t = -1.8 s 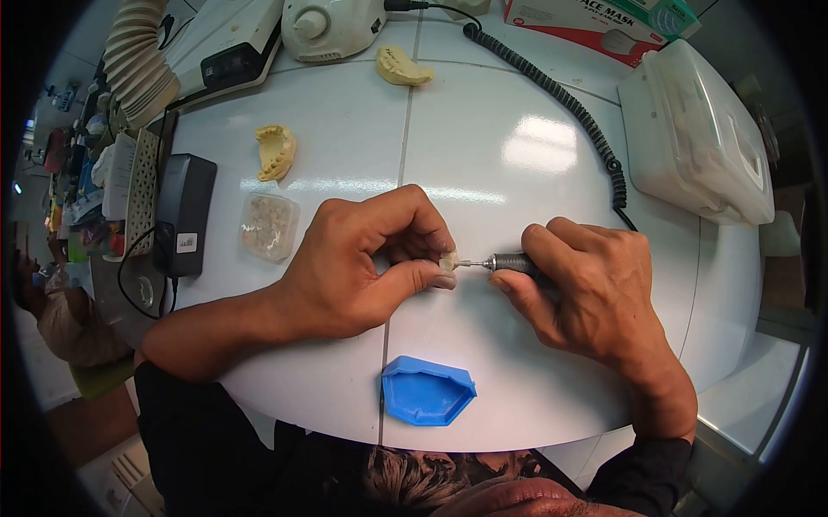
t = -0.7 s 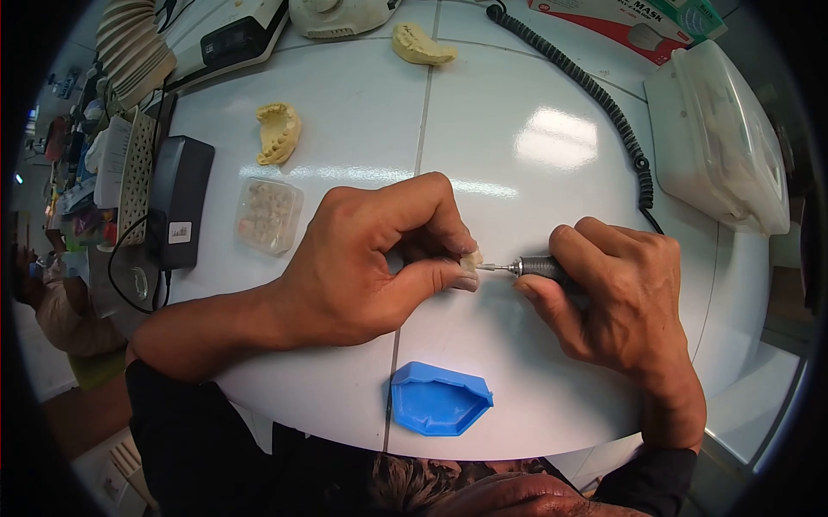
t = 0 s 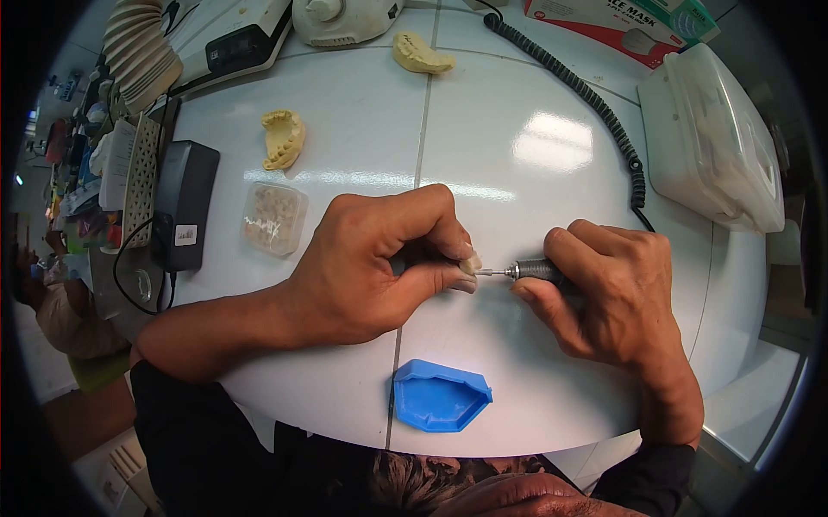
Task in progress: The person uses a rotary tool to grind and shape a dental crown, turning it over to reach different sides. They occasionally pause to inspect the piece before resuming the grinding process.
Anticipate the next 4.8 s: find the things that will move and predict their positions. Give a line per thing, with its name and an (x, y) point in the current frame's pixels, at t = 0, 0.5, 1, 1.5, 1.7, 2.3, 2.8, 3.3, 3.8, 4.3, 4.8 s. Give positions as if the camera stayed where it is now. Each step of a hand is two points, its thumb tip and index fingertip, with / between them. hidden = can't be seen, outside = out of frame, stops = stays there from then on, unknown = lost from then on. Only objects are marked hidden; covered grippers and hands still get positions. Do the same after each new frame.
small ivory dental crown: (470, 264) (468, 260) (468, 261) (467, 260) (467, 259) (470, 261) (464, 251) (464, 248) stops
gray corded rotary handpiece: (534, 269) (534, 266) (535, 260) (535, 261) (533, 262) (535, 263) (544, 251) (532, 256) stops
left hand: (451, 279)/(446, 259) (451, 280)/(444, 259) (449, 277)/(448, 254) (448, 275)/(448, 253) (449, 280)/(449, 255) (454, 283)/(450, 257) (451, 275)/(435, 251) (454, 274)/(439, 247) (460, 274)/(443, 262) (461, 271)/(443, 222) (462, 272)/(449, 216)
right hand: (517, 284)/(571, 277) (519, 278)/(569, 276) (520, 276)/(567, 272) (520, 274)/(569, 274) (520, 275)/(571, 276) (520, 276)/(568, 273) (523, 264)/(573, 268) (515, 271)/(566, 273) stops

